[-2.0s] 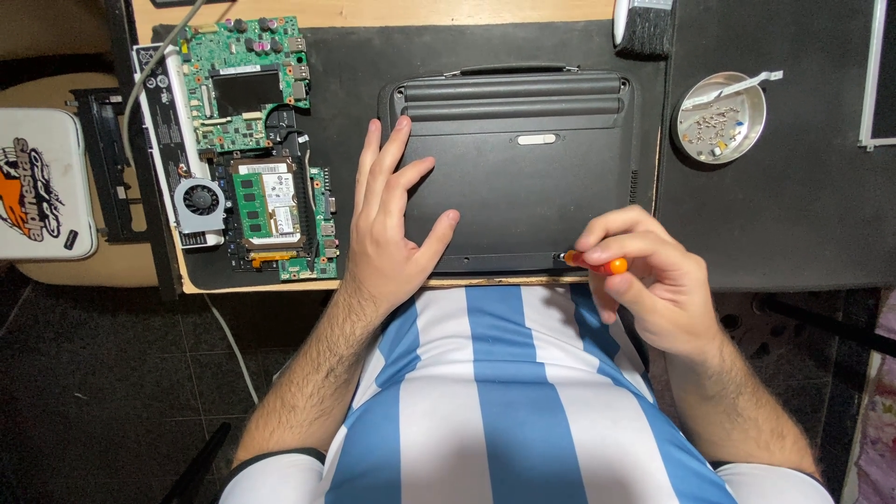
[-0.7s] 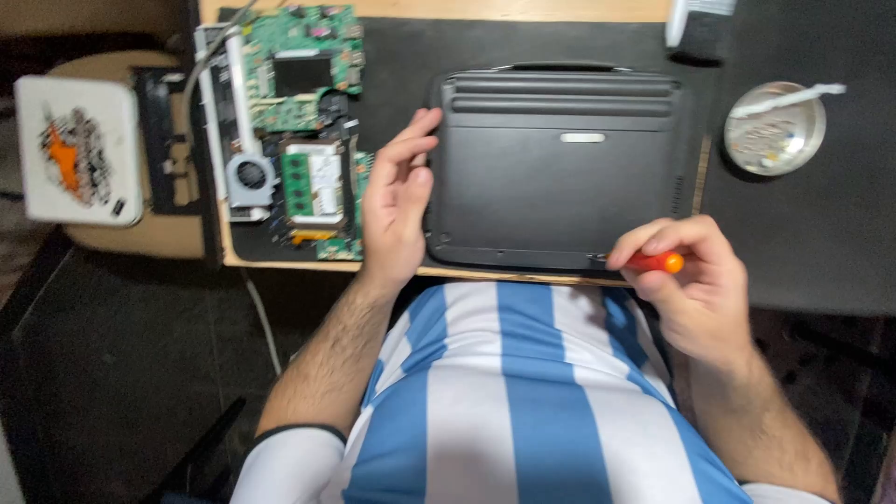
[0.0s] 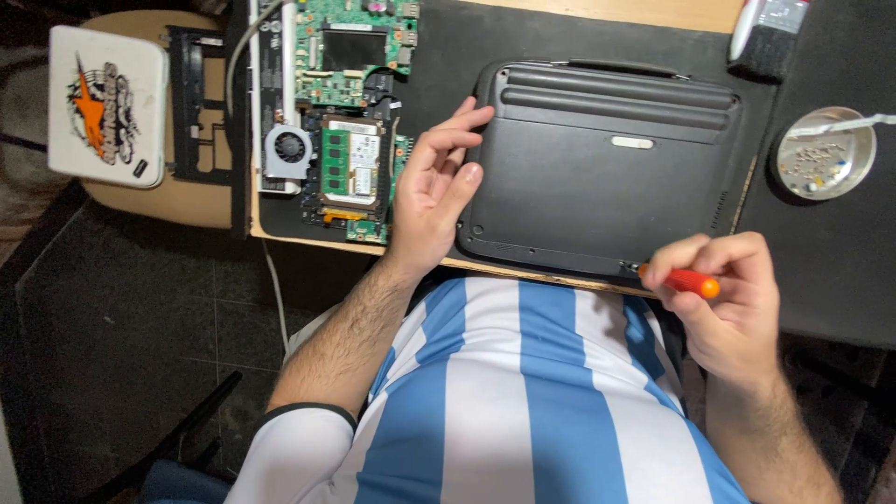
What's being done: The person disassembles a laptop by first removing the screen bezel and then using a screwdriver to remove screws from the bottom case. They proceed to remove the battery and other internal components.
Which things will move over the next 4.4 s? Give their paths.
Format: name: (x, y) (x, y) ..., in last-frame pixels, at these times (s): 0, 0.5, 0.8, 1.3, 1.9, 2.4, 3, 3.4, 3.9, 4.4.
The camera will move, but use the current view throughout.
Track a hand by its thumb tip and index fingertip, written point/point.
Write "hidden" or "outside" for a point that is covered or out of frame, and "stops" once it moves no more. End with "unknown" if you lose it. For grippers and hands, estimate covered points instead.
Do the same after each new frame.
orange and red screwdriver: (675, 279) (673, 263) (688, 265) outside outside (593, 222) (480, 238) (479, 236) (478, 233) (465, 242)
left hand: (475, 166)/(479, 149) (482, 163)/(482, 147) (484, 165)/(483, 150) (484, 164)/(486, 156) (483, 162)/(488, 159) (494, 248)/(474, 172) (499, 251)/(469, 165) (495, 250)/(469, 165) (497, 249)/(468, 163) (489, 251)/(470, 161)
right hand: (680, 297)/(705, 275) (697, 276)/(675, 228) (670, 264)/(692, 221) (842, 182)/(873, 185) outside (579, 234)/(624, 203) (474, 241)/(467, 219) (465, 250)/(444, 235) (470, 259)/(478, 224) (460, 261)/(451, 235)

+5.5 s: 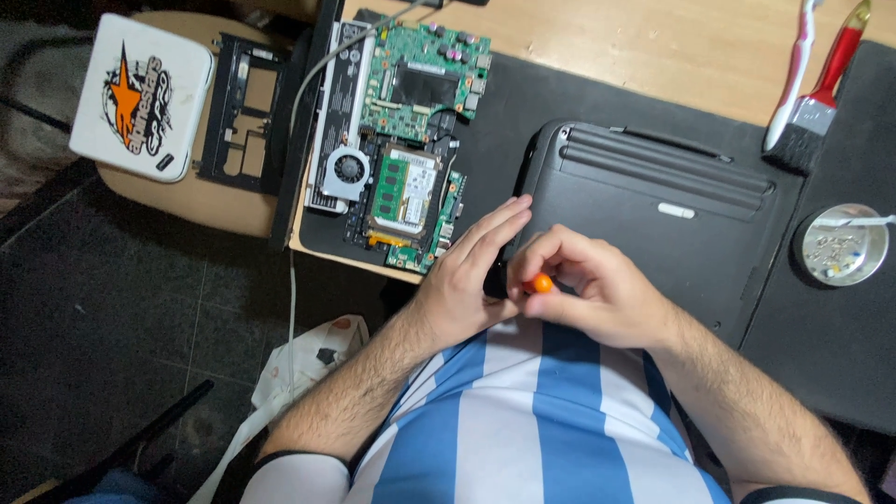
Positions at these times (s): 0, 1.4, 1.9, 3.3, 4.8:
orange and red screwdriver: (536, 283) (526, 277) (536, 290) (542, 267) outside
left hand: (532, 291)/(531, 212) (541, 296)/(532, 219) (527, 296)/(532, 219) (534, 300)/(517, 208) (644, 298)/(656, 210)
right hand: (521, 309)/(518, 278) (528, 301)/(509, 269) (517, 318)/(516, 265) (533, 278)/(518, 250) (869, 306)/(861, 304)

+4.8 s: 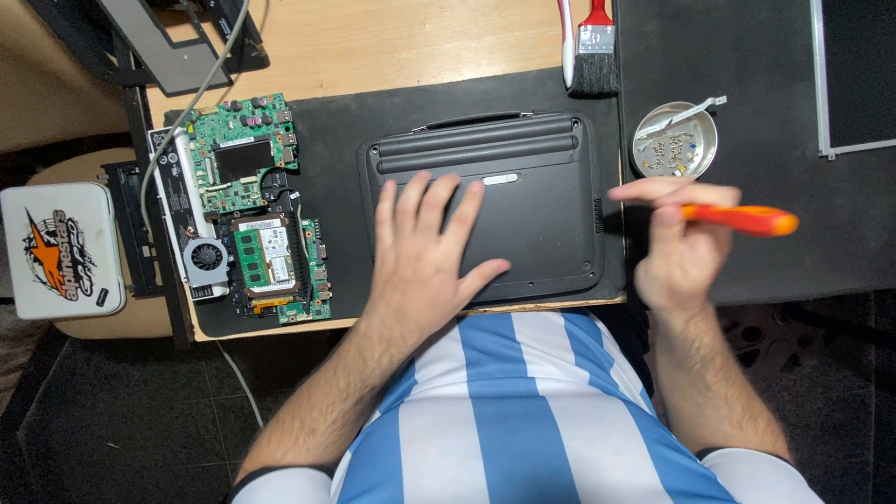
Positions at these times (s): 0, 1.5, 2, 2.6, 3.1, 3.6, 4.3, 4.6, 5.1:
orange and red screwdriver: (717, 216) (566, 216) (548, 216) (568, 229) (642, 177) (610, 134) (516, 6) (501, 19) (473, 39)
long black laptop battery: (476, 146) (476, 146) (486, 147) (480, 141) (479, 157) (465, 193) (393, 49) (403, 55) (394, 61)
left hand: (510, 266)/(477, 186) (482, 171)/(479, 122) (490, 176)/(481, 127) (481, 143)/(471, 125) (453, 184)/(443, 168) (443, 246)/(407, 189) (416, 223)/(391, 201) (418, 221)/(398, 203) (419, 220)/(403, 208)
right hand: (671, 206)/(674, 204) (529, 201)/(542, 200) (523, 201)/(535, 205) (537, 207)/(556, 220) (574, 176)/(610, 198) (536, 147)/(589, 167) (464, 38)/(501, 34) (470, 84)/(478, 36) (466, 92)/(484, 63)

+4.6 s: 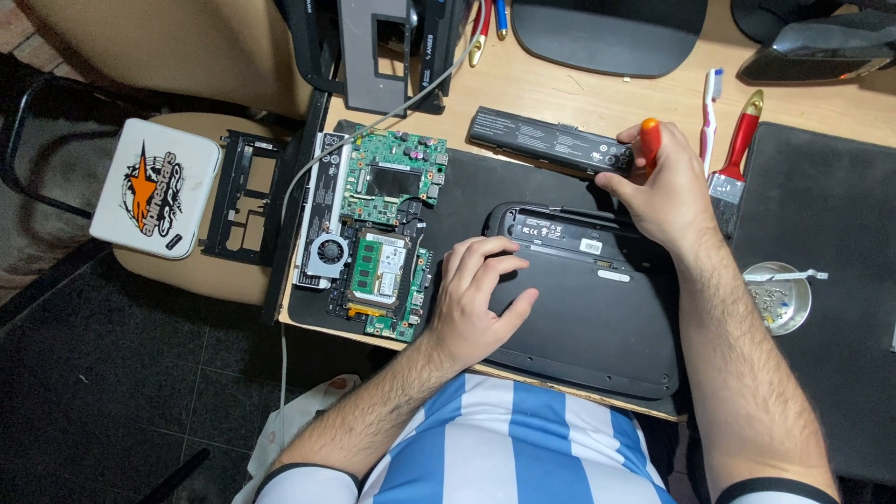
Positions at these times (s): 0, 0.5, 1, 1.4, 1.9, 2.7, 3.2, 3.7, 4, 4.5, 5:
orange and red screwdriver: (650, 144) (619, 151) (619, 163) (700, 274) (764, 334) (679, 279) (670, 293) stops
dark gray laptop with handle: (577, 300) (577, 300) (577, 300) (577, 300) (580, 332) (587, 339) stops
left hand: (536, 288)/(525, 267) (535, 287)/(526, 272) (534, 286)/(527, 274) (537, 287)/(523, 236) (525, 295)/(502, 252) (536, 304)/(532, 271) (536, 303)/(531, 279) stops
right hand: (600, 183)/(624, 150) (593, 188)/(623, 173) (598, 178)/(622, 179) (684, 249)/(692, 273) (727, 306)/(734, 327) (661, 275)/(704, 249) (674, 290)/(680, 257) (682, 297)/(694, 281) (724, 300)/(676, 268) (666, 301)/(705, 269) (672, 294)/(688, 273)

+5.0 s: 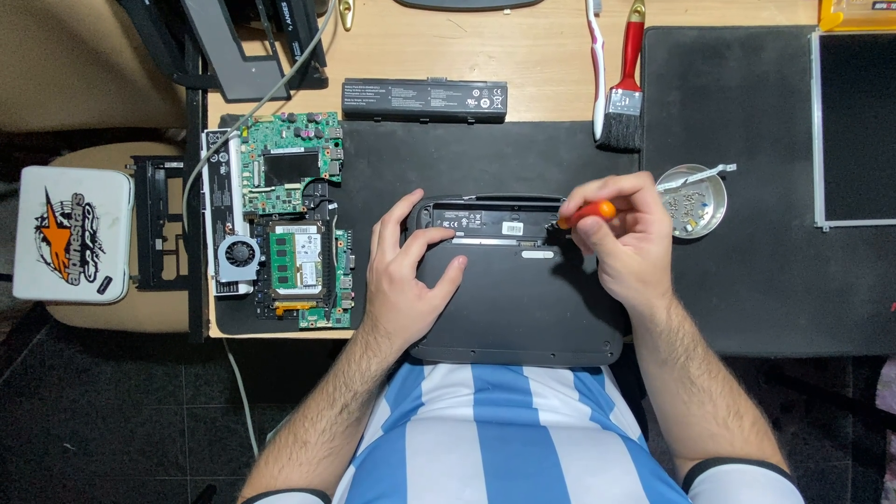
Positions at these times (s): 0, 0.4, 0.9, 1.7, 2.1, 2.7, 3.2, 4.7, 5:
orange and red screwdriver: (585, 214) (581, 205) (580, 205) (581, 214) (585, 208) (581, 209) (590, 209) (464, 186) (468, 188)
left hand: (462, 257)/(451, 235) (462, 258)/(451, 236) (460, 257)/(451, 235) (459, 256)/(449, 233) (459, 255)/(449, 232) (459, 256)/(449, 233) (459, 256)/(449, 233) (462, 258)/(427, 222) (463, 257)/(429, 219)
right hand: (582, 216)/(596, 192) (589, 203)/(586, 181) (597, 204)/(578, 175) (571, 230)/(590, 181) (564, 211)/(574, 186) (566, 212)/(569, 188) (573, 208)/(583, 162) (453, 201)/(457, 177) (455, 205)/(461, 178)

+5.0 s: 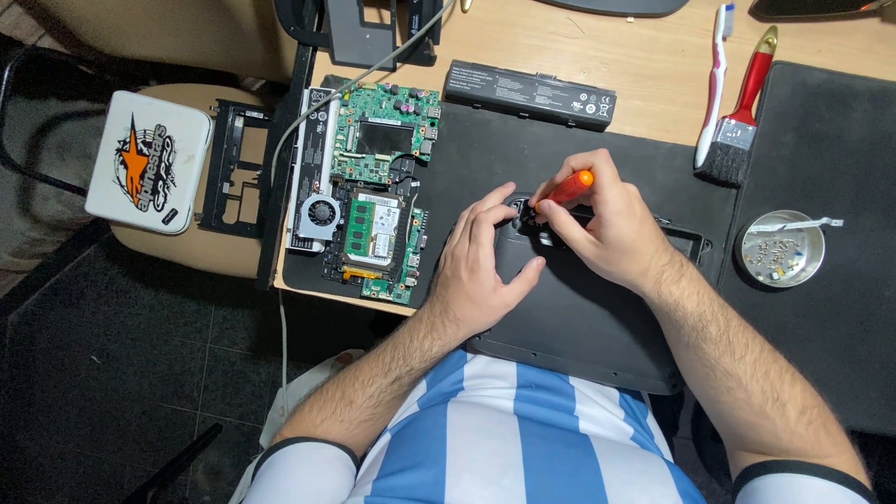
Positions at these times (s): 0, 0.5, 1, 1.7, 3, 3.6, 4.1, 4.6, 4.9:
right hand: (544, 205)/(558, 180) (546, 205)/(559, 176) (562, 201)/(552, 171) (576, 184)/(535, 181) (571, 191)/(547, 183) (567, 194)/(556, 183) (573, 187)/(565, 171) (568, 190)/(558, 177) (568, 187)/(558, 176)

